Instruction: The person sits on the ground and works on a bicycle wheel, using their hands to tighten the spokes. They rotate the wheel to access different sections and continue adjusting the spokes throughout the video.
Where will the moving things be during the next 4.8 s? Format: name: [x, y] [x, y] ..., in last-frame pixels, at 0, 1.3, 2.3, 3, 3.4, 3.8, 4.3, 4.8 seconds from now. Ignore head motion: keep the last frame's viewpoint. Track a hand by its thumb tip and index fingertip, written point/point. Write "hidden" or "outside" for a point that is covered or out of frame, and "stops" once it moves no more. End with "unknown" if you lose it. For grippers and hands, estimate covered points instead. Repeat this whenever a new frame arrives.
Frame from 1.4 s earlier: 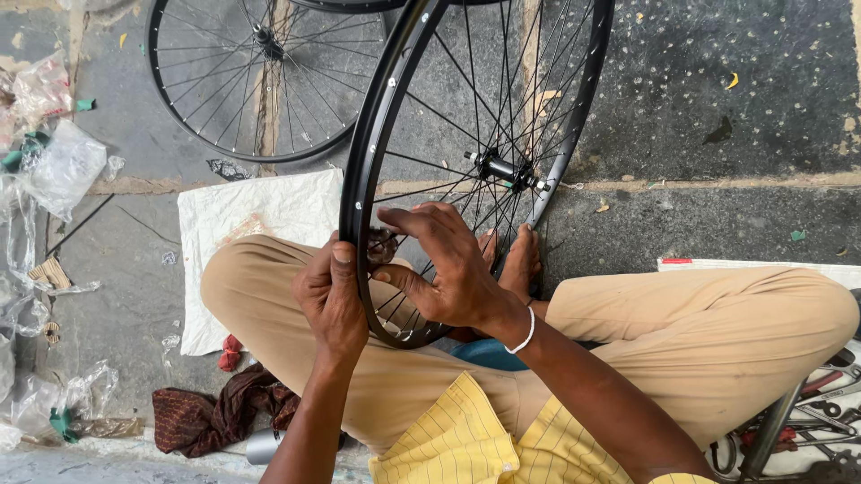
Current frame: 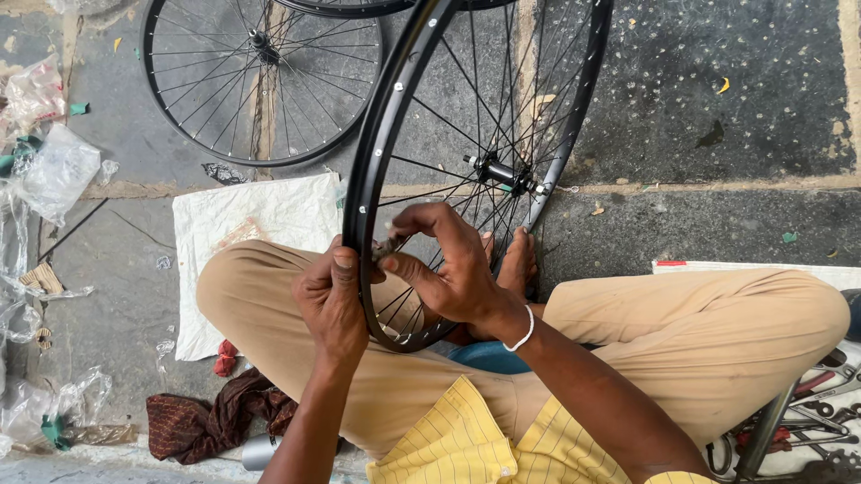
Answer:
small round metal spoke wrench: [383, 250] [371, 235] [376, 242] [412, 217] [378, 249] stops
left hand: [344, 246]/[374, 243] [331, 243]/[355, 246] [337, 253]/[357, 247] [338, 232]/[356, 265] [343, 249]/[357, 251] [347, 256]/[359, 259] [346, 249]/[371, 264] [314, 244]/[348, 250]
right hand: [383, 261]/[395, 221] [375, 270]/[372, 229] [374, 273]/[373, 235] [403, 241]/[421, 214] [377, 262]/[381, 230] [382, 244]/[393, 231] [381, 264]/[393, 220] [372, 257]/[374, 249]

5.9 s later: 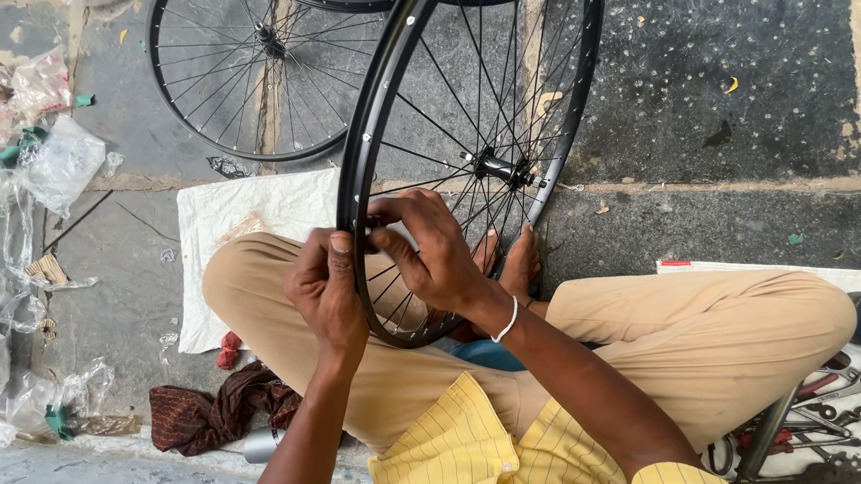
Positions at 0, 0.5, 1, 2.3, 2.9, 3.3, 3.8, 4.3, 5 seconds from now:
black spoked bicycle wheel: [490, 165] [491, 170] [503, 167] [494, 170] [499, 168] stops
small round metal spoke wrench: [374, 226] [380, 239] [388, 235] [386, 237] [382, 232] [381, 237] stops
left hand: [341, 239]/[361, 246] [346, 239]/[374, 246] [348, 234]/[356, 236] [347, 235]/[351, 236] [346, 234]/[356, 231] [348, 234]/[361, 220] [339, 232]/[360, 247] [348, 231]/[357, 247] [342, 233]/[347, 228]
right hand: [375, 242]/[377, 213] [380, 254]/[389, 210] [382, 246]/[380, 230] [380, 258]/[389, 217] [379, 235]/[392, 213] [379, 244]/[382, 211] [382, 251]/[384, 236] [385, 255]/[398, 223] [377, 265]/[383, 222]

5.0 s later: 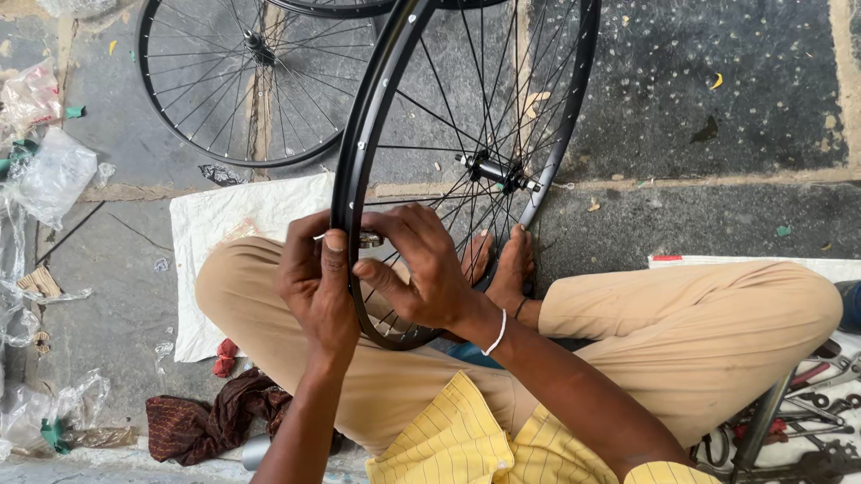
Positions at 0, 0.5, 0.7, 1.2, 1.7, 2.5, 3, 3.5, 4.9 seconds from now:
small round metal spoke wrench: [369, 241] [374, 240] [368, 229] [369, 236] [405, 218] [374, 246] [377, 246] [375, 253] [370, 227]
left hand: [329, 231]/[335, 226] [327, 234]/[340, 233] [319, 221]/[333, 218] [327, 222]/[344, 250] [339, 225]/[348, 260] [337, 245]/[361, 260] [337, 249]/[357, 259] [338, 251]/[365, 264] [334, 230]/[358, 237]
right hand: [366, 262]/[371, 219] [368, 256]/[369, 220] [363, 265]/[372, 201] [370, 250]/[369, 223] [398, 241]/[416, 212] [375, 273]/[386, 223] [381, 242]/[389, 223] [373, 267]/[387, 224] [369, 254]/[376, 200]

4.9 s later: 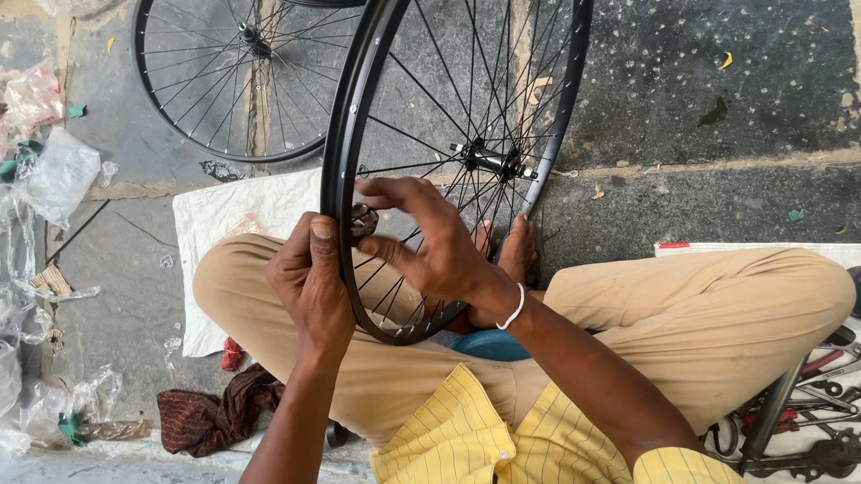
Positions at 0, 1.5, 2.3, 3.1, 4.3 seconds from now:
small round metal spoke wrench: [362, 221] [423, 182] [377, 234] [378, 231] [373, 239]
left hand: [325, 224]/[351, 230] [338, 175]/[344, 221] [342, 232]/[366, 246] [332, 236]/[348, 235] [333, 242]/[340, 242]
right hand: [361, 248]/[367, 192] [401, 206]/[420, 178] [379, 240]/[394, 208] [376, 247]/[379, 218] [369, 254]/[367, 222]

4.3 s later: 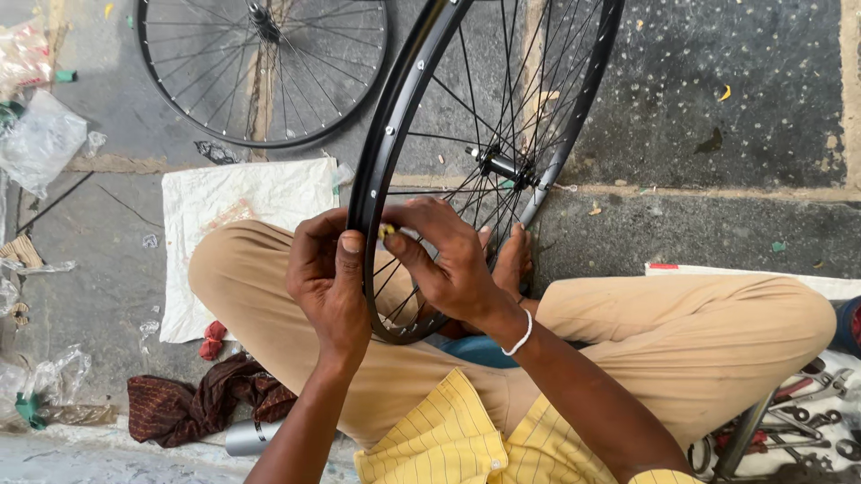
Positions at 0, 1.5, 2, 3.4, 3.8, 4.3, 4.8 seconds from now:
black spoked bicycle wheel: [499, 164] [506, 154] [505, 159] [501, 158] [494, 157] [485, 158] [482, 158]
small round metal spoke wrench: [387, 231] [388, 222] [390, 230] [416, 230] [415, 221] [419, 234] [409, 240]
left hand: [349, 230]/[353, 232] [348, 224]/[363, 222] [346, 227]/[374, 236] [374, 231]/[396, 251] [379, 227]/[395, 244] [375, 233]/[381, 245] [379, 230]/[402, 240]
right hand: [382, 246]/[383, 214] [387, 242]/[387, 209] [398, 243]/[409, 201] [413, 235]/[429, 215] [408, 232]/[432, 199] [416, 240]/[415, 224] [412, 259]/[426, 222]

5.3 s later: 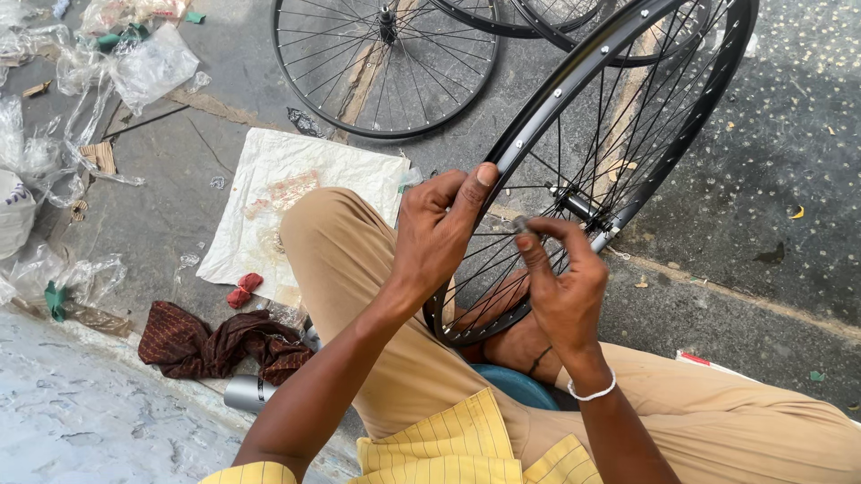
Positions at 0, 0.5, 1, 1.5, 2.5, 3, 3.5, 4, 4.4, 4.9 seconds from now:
black spoked bicycle wheel: [579, 199] [600, 207] [613, 205] [605, 207] [610, 208] [611, 204] [611, 210] [620, 214] stops
small round metal spoke wrench: [525, 226] [518, 229] [508, 240] [512, 235] [569, 231] [496, 254] [500, 253] [509, 257] [493, 260] [507, 253]
left hand: [485, 177]/[459, 227] [492, 222]/[483, 213] [494, 228]/[478, 242] [490, 230]/[490, 236] [512, 210]/[474, 241] [474, 242]/[477, 233] [481, 244]/[484, 260] [476, 247]/[469, 251] [478, 226]/[471, 239] [480, 240]/[471, 243]
right hand: [516, 243]/[523, 226] [509, 238]/[518, 216] [519, 224]/[522, 217] [500, 254]/[508, 225] [548, 247]/[577, 228] [499, 269]/[505, 241] [491, 275]/[512, 238] [512, 251]/[512, 239] [490, 266]/[493, 245] [494, 263]/[506, 235]

